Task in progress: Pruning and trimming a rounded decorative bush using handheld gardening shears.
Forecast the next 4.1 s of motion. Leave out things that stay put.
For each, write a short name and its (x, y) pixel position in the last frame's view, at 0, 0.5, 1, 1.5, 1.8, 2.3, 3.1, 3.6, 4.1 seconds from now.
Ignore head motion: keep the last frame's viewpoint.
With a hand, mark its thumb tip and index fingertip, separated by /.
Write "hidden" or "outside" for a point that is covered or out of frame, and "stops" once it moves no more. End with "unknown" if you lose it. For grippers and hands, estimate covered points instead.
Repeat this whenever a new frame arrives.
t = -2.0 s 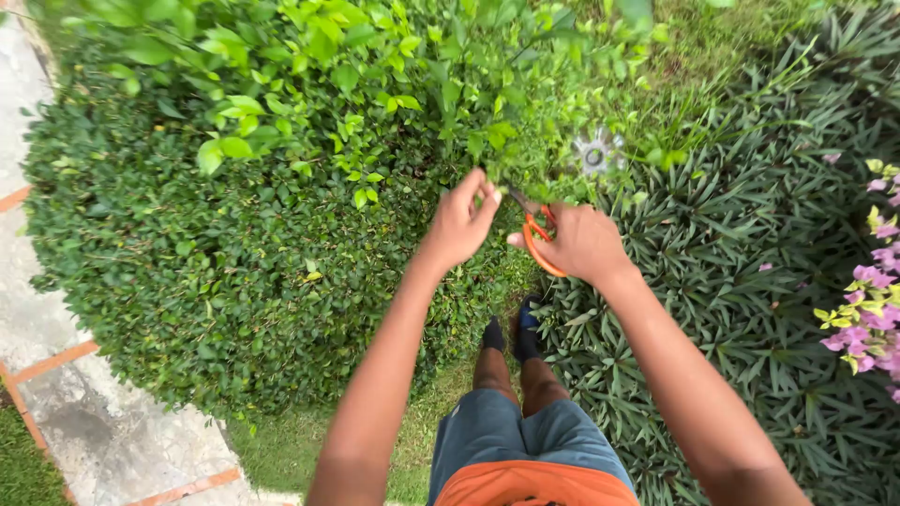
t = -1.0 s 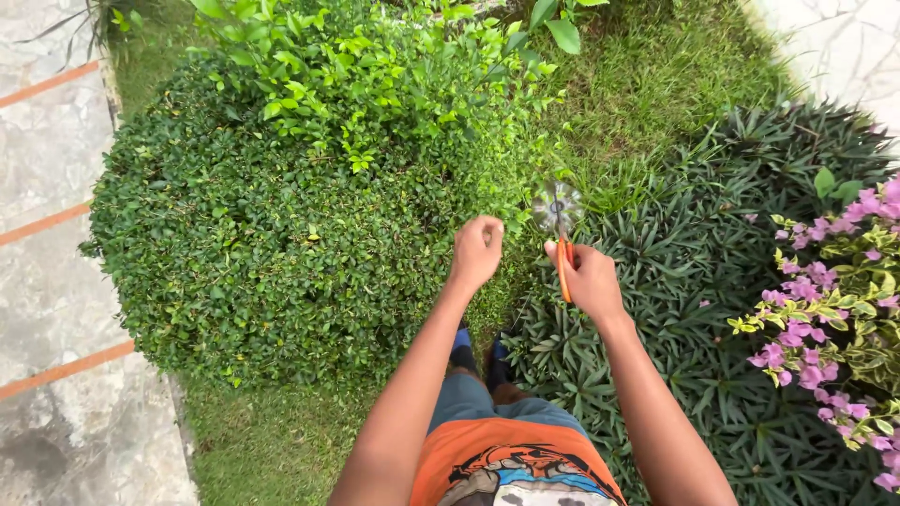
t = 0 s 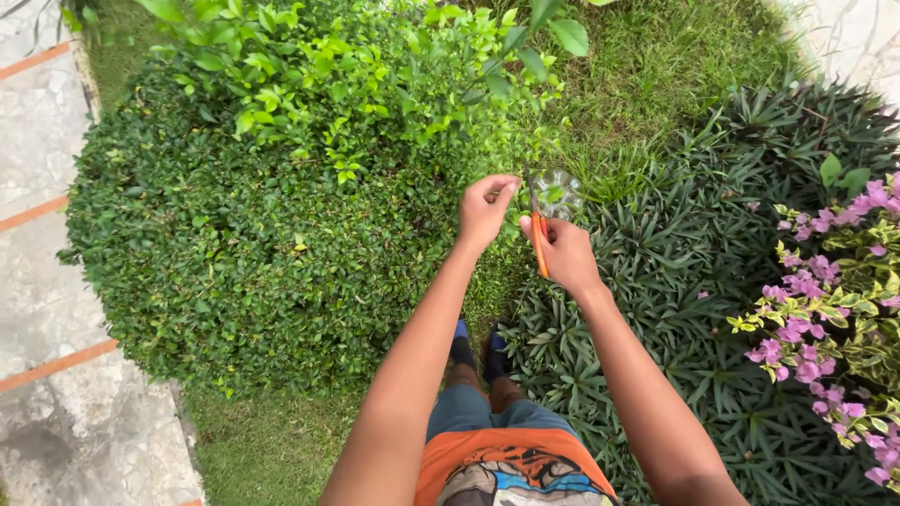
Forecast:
orange-handled garden shears: (537, 228) (517, 260) (482, 307) (450, 373) (451, 381) (462, 378) (554, 334) (584, 166) (609, 25)
left hand: (514, 186)/(516, 178) (478, 257)/(475, 249) (428, 325)/(426, 318) (375, 384)/(377, 374) (378, 398)/(385, 386) (450, 416)/(459, 377) (527, 329)/(529, 303) (539, 169)/(544, 153) (567, 56)/(573, 56)
right hand: (522, 222)/(543, 247) (501, 255)/(514, 280) (467, 304)/(480, 328) (433, 367)/(440, 385) (435, 373)/(440, 383) (449, 378)/(445, 381) (546, 331)/(537, 347) (576, 160)/(568, 191) (603, 16)/(590, 61)

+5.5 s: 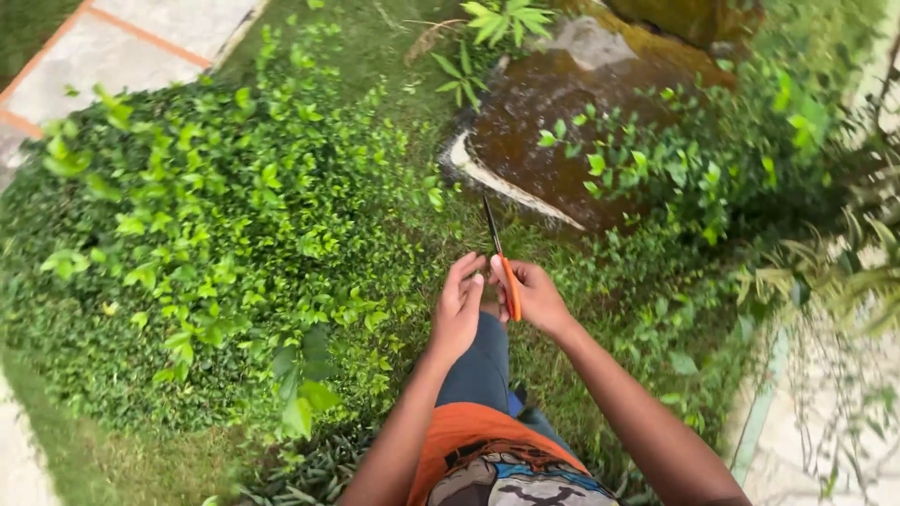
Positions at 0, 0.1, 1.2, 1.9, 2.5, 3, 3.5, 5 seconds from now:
orange-handled garden shears: (503, 263) (496, 253) (399, 133) (392, 77) (293, 66) (280, 82) (265, 115) (184, 95)
left hand: (479, 279)/(474, 253) (471, 271)/(466, 246) (362, 171)/(357, 158) (325, 145)/(312, 147) (248, 120)/(228, 114) (250, 132)/(241, 121) (238, 139)/(223, 138) (156, 154)/(150, 153)
right hand: (497, 261)/(492, 286) (490, 251)/(487, 278) (394, 135)/(408, 162) (397, 87)/(411, 80) (310, 80)/(289, 56) (294, 96)/(271, 74) (281, 124)/(263, 107) (209, 106)/(186, 87)

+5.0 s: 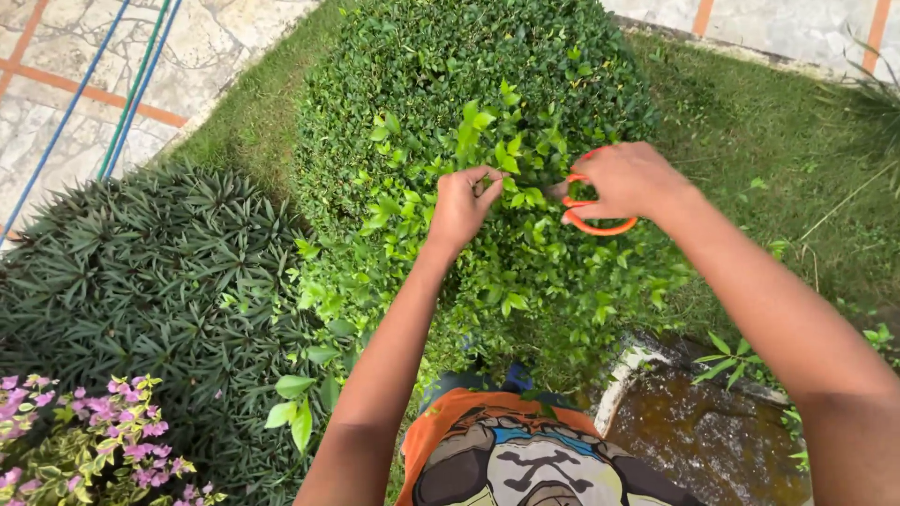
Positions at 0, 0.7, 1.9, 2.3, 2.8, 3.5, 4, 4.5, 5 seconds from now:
orange-handled garden shears: (577, 191) (551, 201) (588, 122) (557, 135) (541, 149) (607, 140) (649, 127) (652, 107) (665, 97)
long leafy sprig: hidden (502, 128) (512, 86) (517, 101) (490, 89) (515, 59) (583, 60) (590, 64) (588, 96)
left hand: (501, 183)/(501, 175) (478, 167)/(475, 170) (509, 121)/(502, 106) (507, 123)/(493, 126) (489, 117)/(479, 123) (507, 104)/(509, 94) (577, 95)/(566, 74) (575, 97)/(572, 94) (570, 121)/(560, 111)
right hand: (567, 225)/(590, 186) (542, 228)/(573, 196) (583, 141)/(611, 119) (550, 157)/(571, 128) (541, 164)/(566, 148) (595, 164)/(626, 146) (638, 150)/(670, 135) (648, 127)/(668, 110) (666, 119)/(677, 100)

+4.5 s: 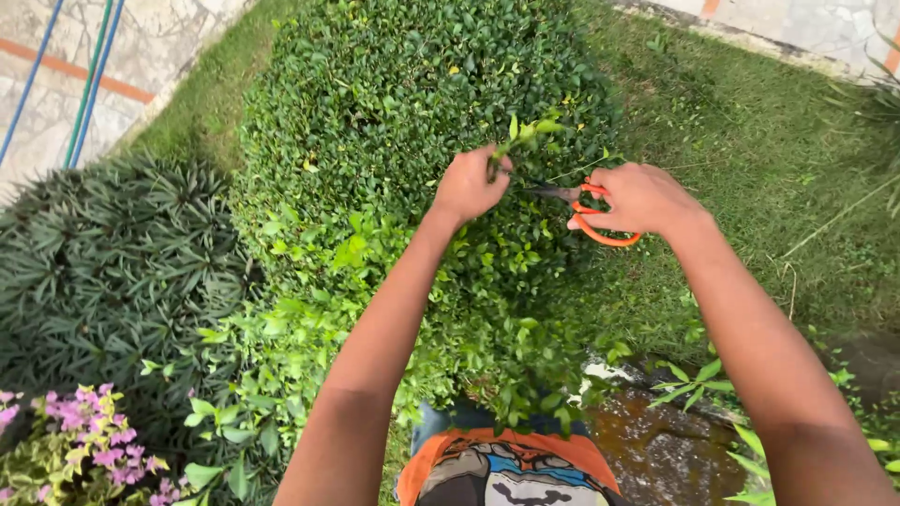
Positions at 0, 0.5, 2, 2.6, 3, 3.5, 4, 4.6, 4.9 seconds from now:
orange-handled garden shears: (582, 201) (595, 194) (541, 202) (558, 185) (539, 193) (533, 193) (529, 189) (555, 232) (567, 279)
long leafy sprig: (523, 136) (526, 164) (442, 114) (497, 124) (530, 133) (535, 134) (544, 125) (528, 135) (522, 192)
left hand: (505, 174)/(504, 167) (505, 191)/(496, 176) (449, 169)/(442, 165) (503, 172)/(488, 150) (512, 175)/(504, 164) (512, 173)/(503, 171) (521, 165)/(508, 166) (523, 192)/(514, 183) (528, 252)/(535, 249)
right hand: (573, 228)/(602, 203) (591, 225)/(610, 194) (541, 236)/(567, 197) (553, 208)/(584, 184) (540, 211)/(555, 186) (533, 211)/(550, 190) (528, 202)/(546, 188) (540, 235)/(560, 253) (556, 273)/(556, 296)

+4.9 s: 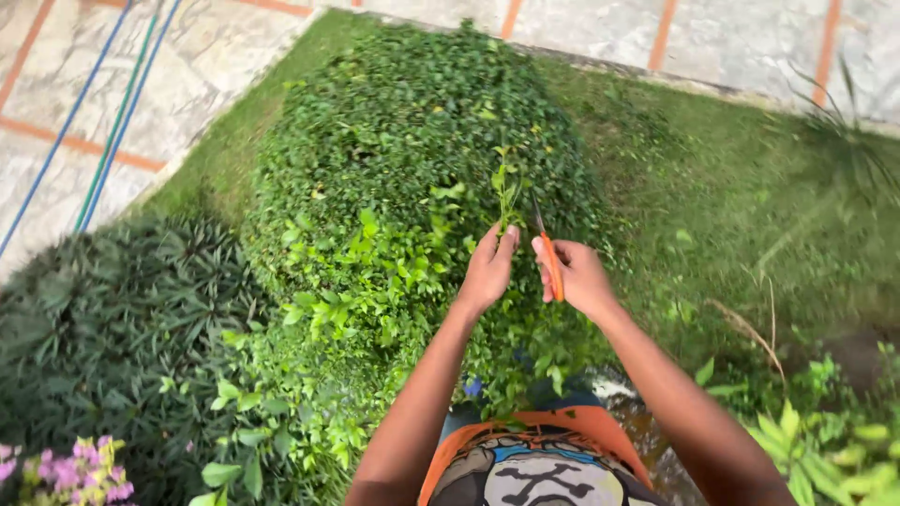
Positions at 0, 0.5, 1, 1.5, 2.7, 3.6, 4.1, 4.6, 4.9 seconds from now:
orange-handled garden shears: (547, 250) (598, 250) (712, 149) (771, 98) (758, 12) (791, 40) (781, 67) (718, 103) (664, 118)
long leafy sprig: (503, 183) (563, 177) (669, 118) (729, 68) outside (737, 30) hidden hidden hidden
left hand: (513, 231)/(519, 232) (561, 229)/(562, 246) (667, 156)/(662, 170) (732, 117)/(723, 120) (724, 37)/(712, 46) (772, 62)/(736, 75) (759, 90)/(733, 91) (714, 130)/(698, 126) (664, 156)/(652, 151)
right hand: (537, 244)/(540, 268) (592, 238)/(579, 261) (707, 147)/(690, 176) (767, 94)/(750, 125) (753, 12)/(744, 43) (793, 42)/(778, 71) (783, 70)/(778, 90) (723, 107)/(723, 121) (672, 122)/(671, 134)

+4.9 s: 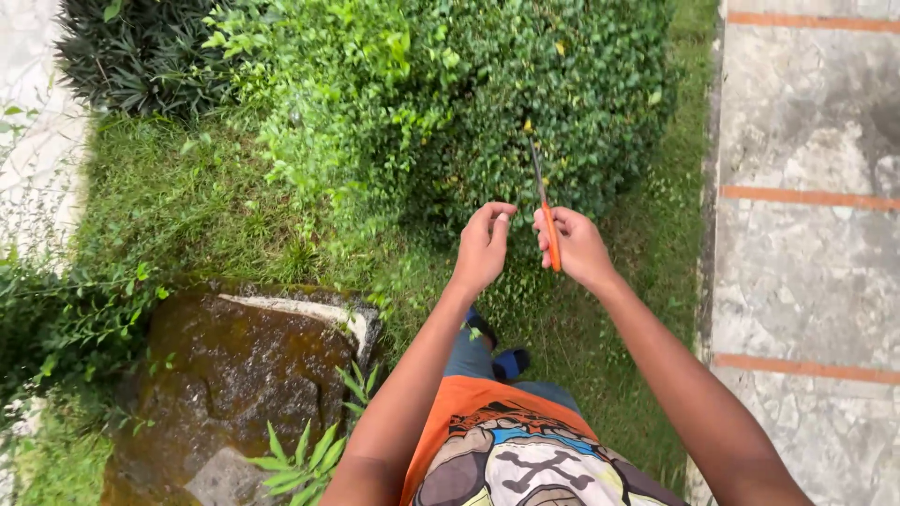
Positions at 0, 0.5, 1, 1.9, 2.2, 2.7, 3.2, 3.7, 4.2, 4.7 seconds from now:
orange-handled garden shears: (546, 211) (523, 159) (530, 107) (513, 67) (506, 67) (501, 68) (492, 82) (494, 79) (496, 90) (498, 86)
short leafy twig: hidden hidden hidden hidden hidden hidden hidden (450, 90) (445, 94) (431, 133)
left hand: (504, 216)/(510, 210) (467, 178)/(472, 174) (474, 150)/(477, 143) (462, 114)/(453, 118) (464, 108)/(459, 115) (465, 111)/(458, 113) (469, 109)/(461, 106) (472, 102)/(457, 111) (468, 102)/(455, 111) (446, 146)/(439, 145)
right hand: (540, 216)/(534, 228) (518, 166)/(513, 174) (528, 115)/(532, 127) (524, 79)/(518, 61) (518, 78)/(511, 61) (513, 78)/(506, 57) (506, 89)/(499, 64) (508, 85)/(496, 65) (512, 91)/(509, 67) (516, 101)/(508, 66)

